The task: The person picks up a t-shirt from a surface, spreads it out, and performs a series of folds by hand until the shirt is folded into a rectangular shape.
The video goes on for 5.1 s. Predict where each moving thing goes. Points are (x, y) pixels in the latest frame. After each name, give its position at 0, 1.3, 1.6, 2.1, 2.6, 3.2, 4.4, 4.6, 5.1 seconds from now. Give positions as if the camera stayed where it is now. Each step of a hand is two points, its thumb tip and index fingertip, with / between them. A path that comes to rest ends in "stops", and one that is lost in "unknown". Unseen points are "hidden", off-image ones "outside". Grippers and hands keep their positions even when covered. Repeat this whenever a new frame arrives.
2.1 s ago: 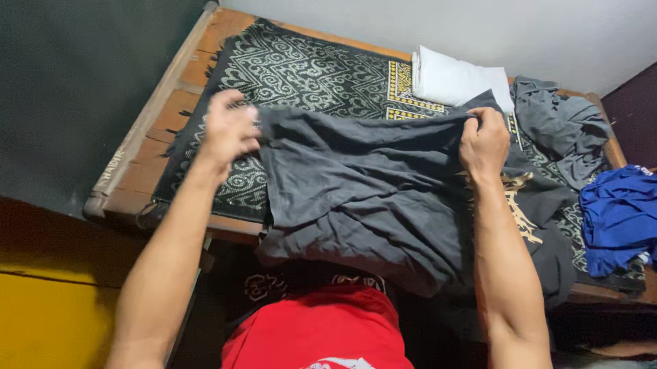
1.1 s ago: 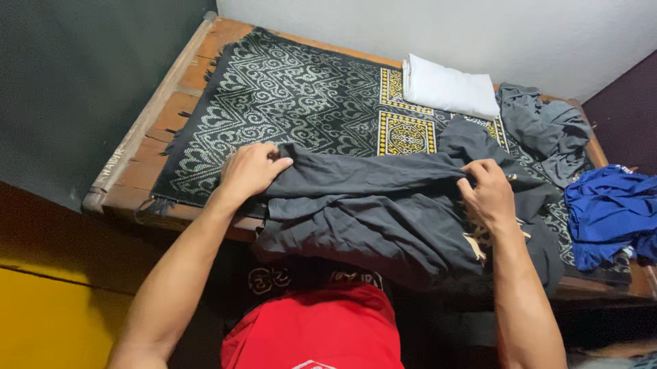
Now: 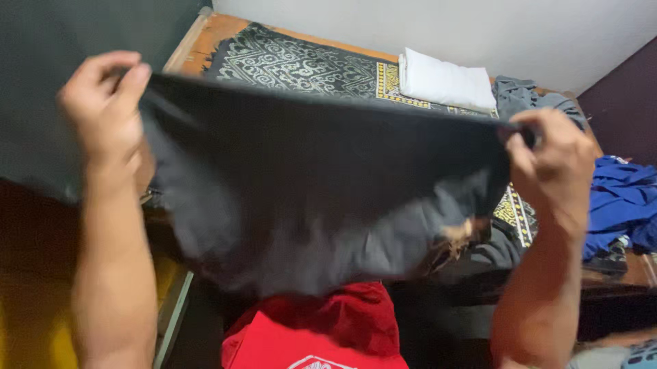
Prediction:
dark gray t-shirt with gold logo: (328, 190) (338, 183) (338, 180) (333, 189) (336, 178) (337, 176) (354, 176) (361, 176) (360, 186)
left hand: (142, 77)/(131, 63) (261, 69)/(256, 65) (271, 75)/(273, 71) (420, 147)/(423, 145) (425, 157)/(428, 148) (426, 168)/(425, 144) (448, 199)/(457, 182) (466, 233)/(474, 208) (443, 248)/(460, 216)
right hand: (513, 141)/(518, 131) (419, 113)/(434, 107) (417, 114)/(430, 108) (491, 163)/(492, 167) (462, 159)/(471, 145) (471, 138)/(483, 132) (517, 234)/(525, 250) (527, 247)/(533, 258) (541, 271)/(545, 280)

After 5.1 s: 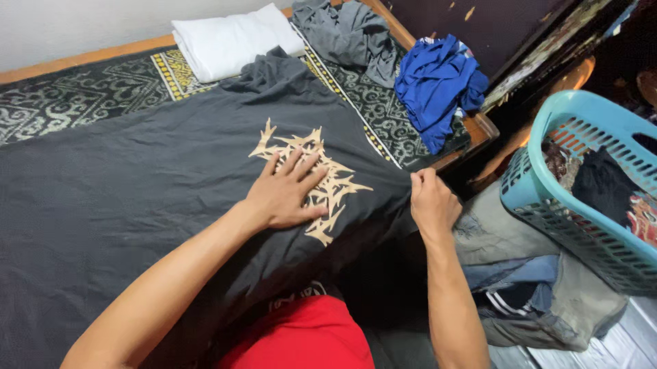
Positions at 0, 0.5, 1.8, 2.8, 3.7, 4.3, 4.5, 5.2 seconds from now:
dark gray t-shirt with gold logo: (205, 210) (192, 208) (195, 206) (193, 205) (181, 209) (217, 191) stops
left hand: (325, 214)/(324, 170) (234, 77)/(233, 73) (219, 54)/(210, 42) (209, 93)/(200, 89) (231, 151)/(223, 120) (151, 159)/(134, 134) (138, 164)/(112, 136) (157, 148)/(136, 119)
right hand: (413, 173)/(420, 177) (312, 70)/(319, 73) (267, 41)/(278, 41) (281, 59)/(294, 60) (259, 135)/(262, 101) (169, 132)/(161, 104) (162, 122)/(168, 88) (161, 112)/(151, 97)

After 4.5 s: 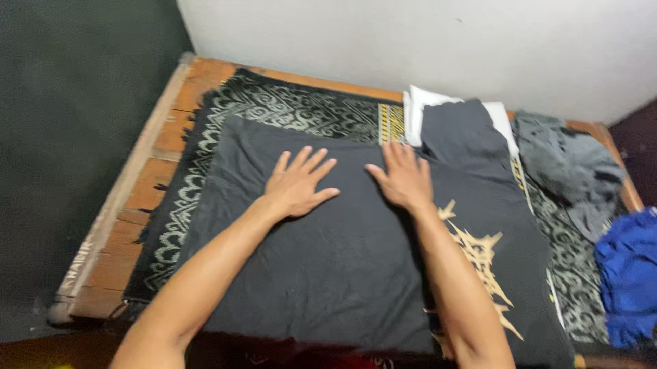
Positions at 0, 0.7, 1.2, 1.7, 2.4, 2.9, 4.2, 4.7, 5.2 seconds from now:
dark gray t-shirt with gold logo: (364, 241) (364, 241) (359, 227) (355, 229) (349, 227) (361, 235) (377, 254) (381, 265) (380, 264)
left hand: (335, 190)/(330, 158) (356, 188)/(355, 156) (309, 122)/(304, 121) (281, 117)/(268, 115) (244, 109)/(240, 102) (251, 153)/(239, 127) (199, 253)/(185, 254) (212, 316)/(182, 320) (190, 327)/(176, 338)
right hand: (369, 167)/(387, 142) (376, 162)/(375, 146) (394, 150)/(396, 138) (381, 151)/(386, 137) (283, 132)/(288, 124) (312, 162)/(315, 141) (330, 258)/(335, 229) (385, 323)/(389, 300) outside/(372, 324)

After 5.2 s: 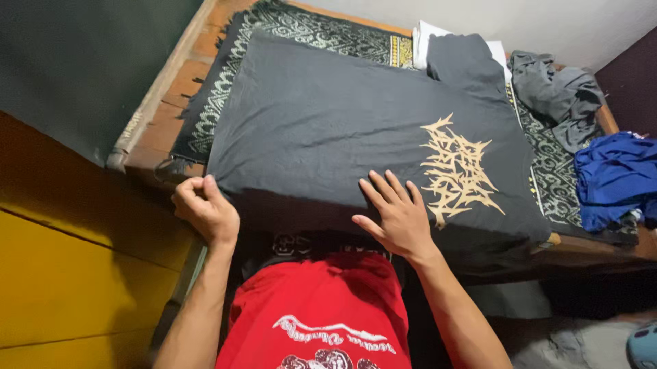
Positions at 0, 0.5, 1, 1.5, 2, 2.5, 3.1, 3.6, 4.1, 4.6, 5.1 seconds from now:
dark gray t-shirt with gold logo: (375, 149) (376, 148) (375, 134) (375, 134) (377, 142) (374, 143) (374, 143) (374, 143) (363, 130) (359, 114) (367, 127)
left hand: (213, 175)/(202, 182) (209, 174)/(193, 170) (434, 163)/(438, 136) (260, 110)/(245, 82) (239, 83)/(232, 80) (286, 82)/(284, 73) (311, 98)/(299, 65) (358, 117)/(357, 89) (276, 28)/(274, 22) (294, 24)/(296, 21) (297, 56)/(286, 31)
right hand: (355, 218)/(364, 182) (367, 205)/(373, 174) (449, 124)/(448, 112) (440, 124)/(444, 113) (398, 119)/(404, 109) (412, 113)/(412, 105) (426, 112)/(432, 100) (362, 94)/(362, 78) (375, 59)/(380, 56) (369, 54)/(372, 46) (391, 86)/(404, 67)

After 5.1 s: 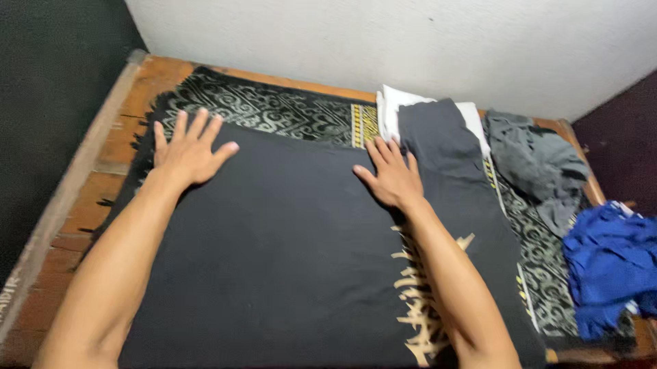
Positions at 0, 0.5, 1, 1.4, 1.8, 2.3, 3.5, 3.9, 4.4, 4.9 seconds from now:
left hand: (237, 144)/(219, 111) (406, 213)/(412, 185) (415, 237)/(419, 206) (353, 270)/(354, 224) (401, 304)/(409, 269) (420, 303)/(411, 256) (293, 337)/(264, 288) (274, 253)/(264, 221) (251, 196)/(225, 155) (344, 189)/(339, 156)
right hand: (356, 168)/(370, 140) (425, 212)/(441, 184) (436, 220)/(447, 196) (493, 274)/(518, 254) (401, 294)/(419, 262) (470, 278)/(493, 254) (386, 252)/(398, 222) (364, 231)/(376, 199) (355, 207)/(367, 175) (377, 196)/(389, 168)

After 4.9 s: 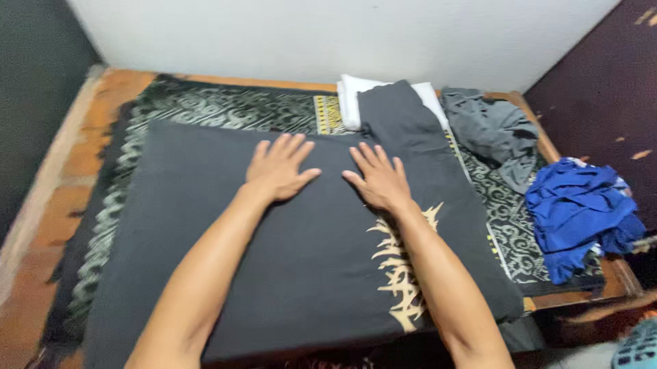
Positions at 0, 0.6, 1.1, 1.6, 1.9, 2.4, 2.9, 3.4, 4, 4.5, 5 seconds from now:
dark gray t-shirt with gold logo: (308, 236) (308, 236) (308, 236) (308, 236) (308, 236) (308, 236) (293, 230) (282, 255) (303, 283) (300, 296) (298, 292)
left hand: (315, 171)/(307, 142) (394, 186)/(394, 158) (406, 193)/(412, 172) (304, 164)/(290, 133) (310, 177)/(300, 145) (195, 143)/(179, 114) (165, 126)/(174, 123) (121, 196)/(123, 191) (118, 236)/(120, 225) (100, 254)/(101, 241) (94, 265)/(98, 251)
right hand: (348, 175)/(357, 148) (404, 201)/(413, 174) (431, 179)/(437, 159) (425, 171)/(437, 150) (334, 172)/(339, 142) (346, 143)/(342, 126) (380, 141)/(384, 127) (425, 186)/(423, 183) (420, 234)/(421, 225) (428, 245)/(416, 238) (430, 241)/(419, 237)

